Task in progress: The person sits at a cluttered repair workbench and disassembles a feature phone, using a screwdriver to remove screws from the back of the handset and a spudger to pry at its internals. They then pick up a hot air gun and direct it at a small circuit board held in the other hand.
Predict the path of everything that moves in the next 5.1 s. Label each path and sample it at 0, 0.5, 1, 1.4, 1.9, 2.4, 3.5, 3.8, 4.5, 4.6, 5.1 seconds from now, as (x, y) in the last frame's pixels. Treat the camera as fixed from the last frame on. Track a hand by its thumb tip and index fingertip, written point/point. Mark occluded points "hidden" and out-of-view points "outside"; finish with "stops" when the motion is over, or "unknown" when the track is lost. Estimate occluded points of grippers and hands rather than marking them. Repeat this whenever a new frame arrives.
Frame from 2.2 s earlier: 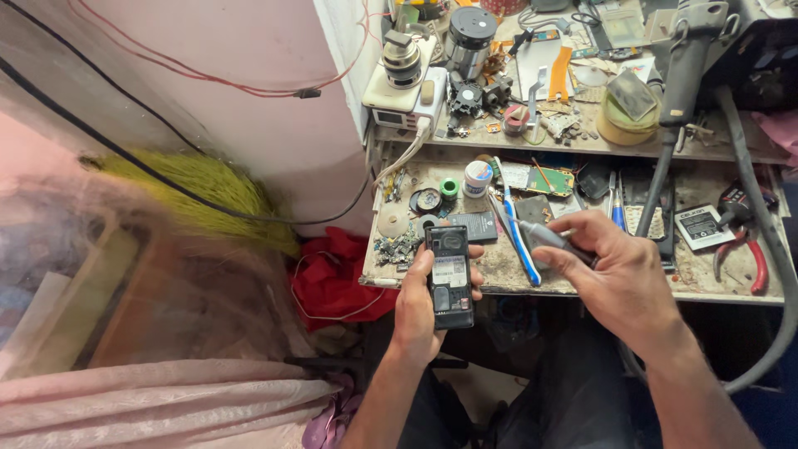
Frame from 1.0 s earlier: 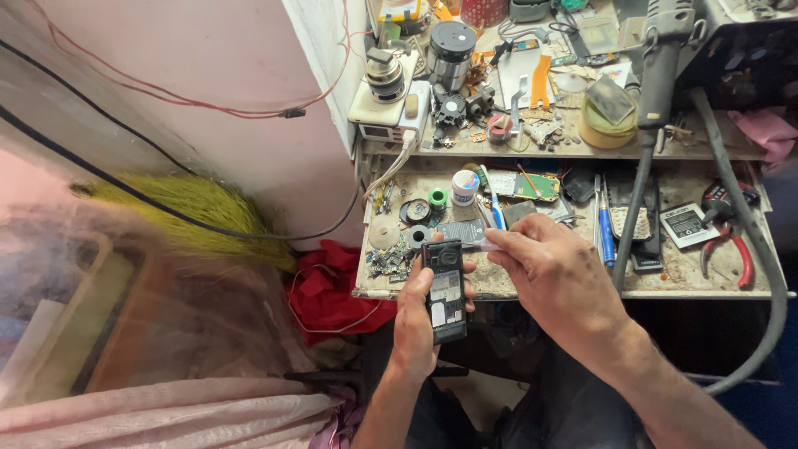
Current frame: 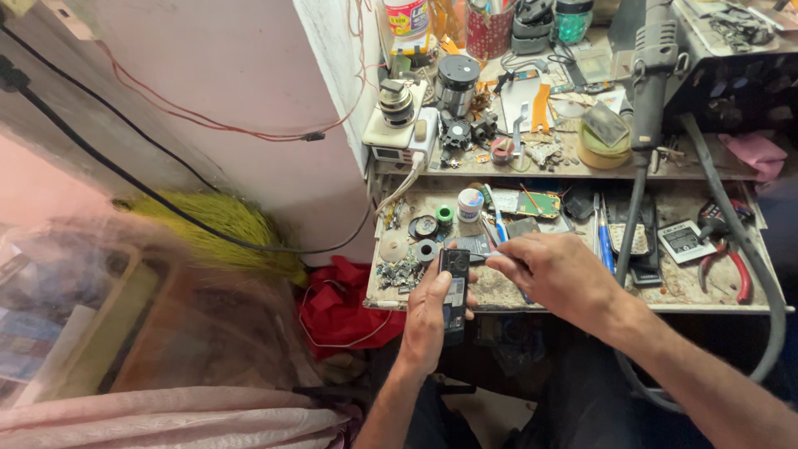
black feature phone: (454, 289) (456, 290) (456, 292) (458, 291) (459, 292) (457, 292) (460, 291) (460, 291) (459, 291) (458, 291) (438, 295)
small gray screwdriver: (499, 257) (504, 259) (506, 260) (500, 260) (510, 259) (511, 253) (511, 256) (508, 258) (516, 253) (516, 253) (516, 265)
left hand: (444, 273)/(454, 243) (446, 272)/(457, 244) (446, 274)/(458, 246) (445, 274)/(458, 245) (447, 275)/(458, 248) (447, 272)/(458, 245) (449, 273)/(461, 244) (450, 272)/(462, 245) (447, 272)/(462, 244) (447, 271)/(461, 244) (417, 271)/(436, 242)
right hand: (492, 265)/(499, 257) (496, 270)/(492, 255) (494, 272)/(506, 258) (492, 261)/(511, 258) (499, 273)/(499, 252) (494, 267)/(497, 250) (495, 263)/(494, 238) (501, 262)/(503, 237) (503, 266)/(506, 245) (503, 266)/(509, 246) (523, 281)/(514, 266)

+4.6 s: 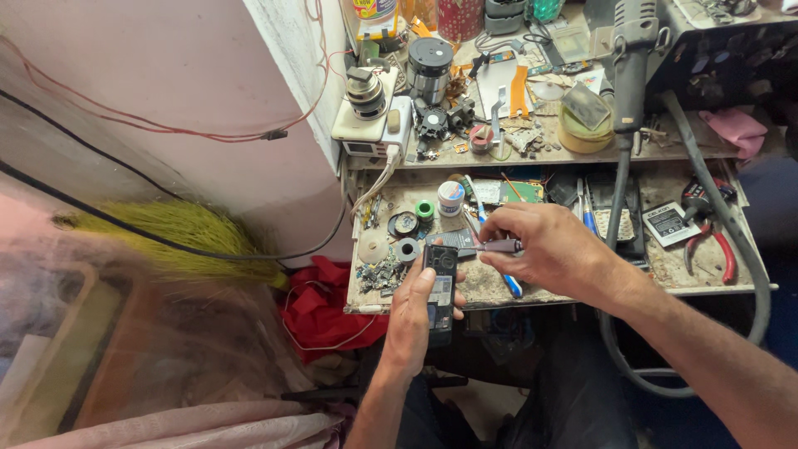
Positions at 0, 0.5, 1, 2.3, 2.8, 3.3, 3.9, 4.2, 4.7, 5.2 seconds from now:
black feature phone: (439, 288) (418, 294) (410, 296) (405, 304) (418, 302) (422, 303) (389, 280) (371, 270) (386, 278) (409, 287)
small gray screwdriver: (496, 247) (496, 258) (485, 245) hidden hidden (520, 253) outside outside outside (524, 378)
blue and white toothbrush: (485, 224) (485, 224) (485, 224) (501, 219) (514, 219) (510, 213) stops
left hand: (427, 269)/(440, 240) (396, 271)/(414, 239) (389, 273)/(406, 239) (385, 283)/(402, 246) (399, 279)/(416, 244) (403, 280)/(418, 244) (370, 261)/(392, 237) (351, 256)/(374, 231) (368, 252)/(389, 227) (390, 258)/(411, 230)
right hand: (483, 260)/(489, 240) (505, 274)/(495, 259) (490, 269)/(486, 261) (526, 253)/(554, 215) (513, 253)/(534, 241) (507, 256)/(532, 247) outside outside outside (512, 382)/(520, 361)

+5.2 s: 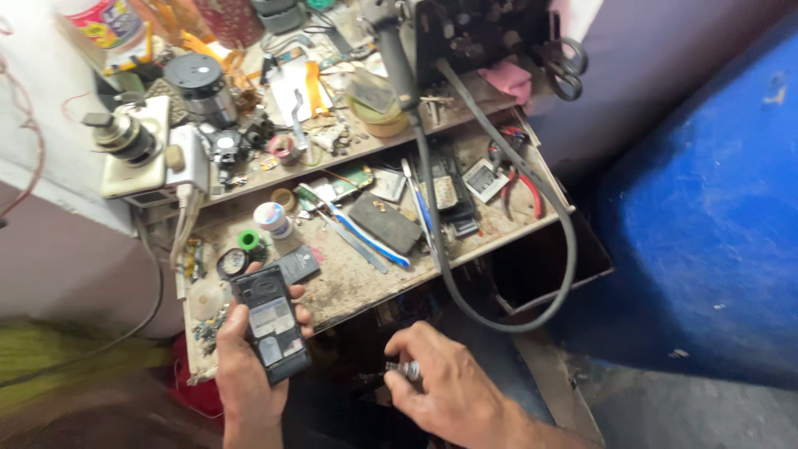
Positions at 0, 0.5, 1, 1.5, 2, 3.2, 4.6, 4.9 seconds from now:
black feature phone: (272, 324) (299, 297) (308, 294) (307, 294) (313, 287) (316, 281) (302, 291) (301, 290)
small gray screwdriver: (403, 369) (391, 268) (331, 240) (323, 243) (330, 247) (344, 235) (369, 232) (350, 219)
left hand: (236, 304)/(257, 263) (270, 277)/(285, 240) (281, 277)/(296, 236) (284, 278)/(294, 235) (296, 276)/(300, 236) (303, 270)/(307, 231) (272, 275)/(283, 234) (275, 275)/(283, 234)
right hand: (394, 378)/(395, 354) (385, 281)/(382, 256) (314, 251)/(321, 236) (304, 256)/(311, 242) (307, 260)/(321, 239) (329, 244)/(321, 221) (367, 246)/(359, 233) (357, 244)/(362, 240)

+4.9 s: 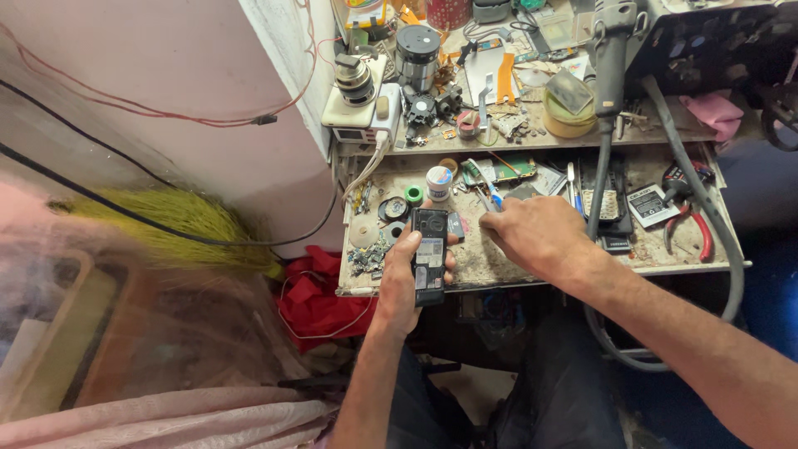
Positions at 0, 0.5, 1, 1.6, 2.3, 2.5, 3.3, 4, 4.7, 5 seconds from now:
black feature phone: (429, 256) (429, 255) (430, 255) (427, 255) (449, 240) (451, 227) (458, 217) (453, 220) (416, 233) (421, 239)
small gray screwdriver: (489, 208) (489, 201) (478, 235) (457, 265) (474, 262) (478, 249) (493, 236) (501, 228) (495, 218) (489, 209)
left hand: (415, 234)/(427, 202) (414, 231)/(427, 200) (399, 226)/(431, 201) (398, 230)/(431, 202) (437, 224)/(443, 185) (440, 210)/(445, 175) (447, 196)/(455, 166) (438, 196)/(447, 168) (394, 210)/(408, 181) (398, 217)/(411, 183)
right hand: (489, 233)/(492, 231) (495, 224)/(495, 208) (463, 245)/(456, 226) (443, 273)/(444, 256) (470, 280)/(480, 262) (469, 256)/(473, 246) (474, 250)/(474, 211) (484, 240)/(486, 223) (495, 235)/(494, 228) (494, 230)/(495, 221)

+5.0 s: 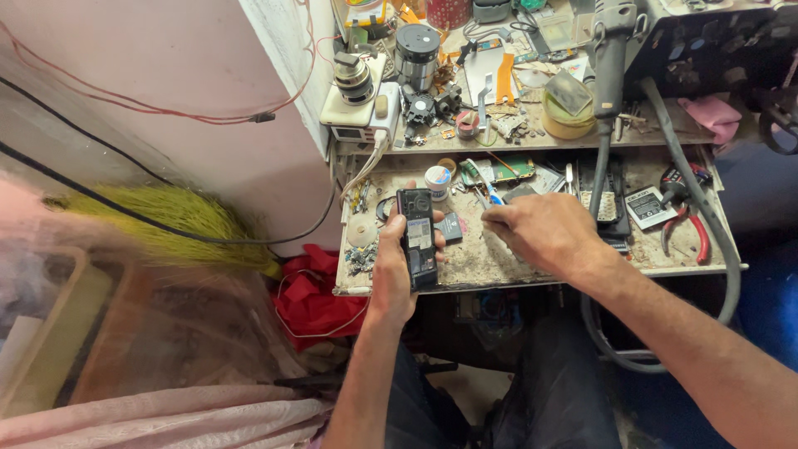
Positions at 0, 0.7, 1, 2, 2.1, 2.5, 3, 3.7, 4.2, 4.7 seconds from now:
black feature phone: (419, 238) (427, 238) (432, 238) (444, 228) (446, 227) (446, 221) (451, 219) (449, 218) (440, 219) (425, 236)
small gray screwdriver: (487, 210) (493, 250) (488, 252) (474, 245) (476, 243) (486, 239) (495, 236) (496, 233) (508, 228) (489, 213)
left hand: (396, 216)/(409, 183) (390, 213)/(438, 199) (401, 216)/(438, 198) (428, 211)/(454, 203) (429, 210)/(454, 198) (433, 205)/(454, 192) (438, 201)/(458, 185) (435, 200)/(457, 186) (424, 201)/(450, 192) (403, 227)/(436, 218)
right hand: (492, 231)/(494, 221) (478, 255)/(474, 239) (476, 262)/(471, 244) (465, 254)/(484, 245) (473, 255)/(488, 247) (476, 251)/(486, 230) (482, 248)/(482, 219) (475, 242)/(485, 217) (493, 239)/(504, 223) (488, 234)/(491, 227)

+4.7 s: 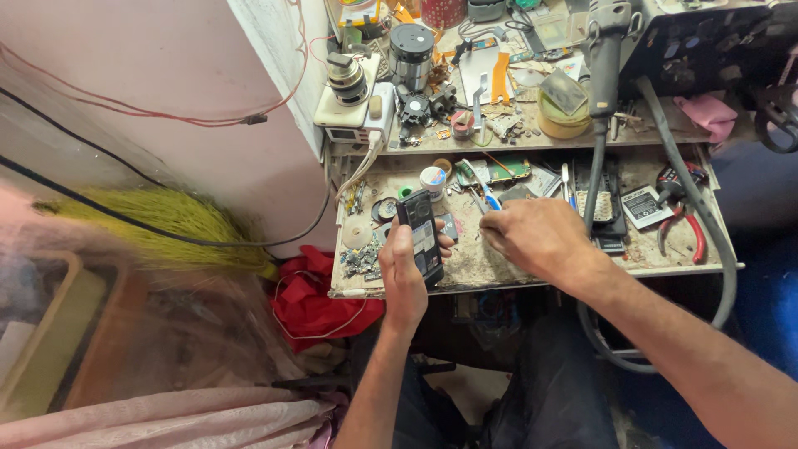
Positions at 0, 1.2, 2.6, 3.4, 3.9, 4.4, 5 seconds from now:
black feature phone: (421, 237) (422, 241) (427, 250) (435, 221) stops
small gray screwdriver: (485, 213) (500, 220) (499, 215) (500, 265) (486, 275) (480, 279) (481, 280)
left hand: (399, 228)/(432, 218) (392, 222)/(428, 211) (399, 231)/(436, 217) (406, 204)/(450, 187) (404, 200)/(441, 169) (401, 198)/(438, 170) (411, 199)/(452, 184)
right hand: (484, 235)/(487, 227) (498, 236)/(486, 206) (492, 219)/(492, 206) (490, 274)/(491, 253) (472, 284)/(471, 266) (465, 290)/(469, 269) (469, 292)/(472, 272)

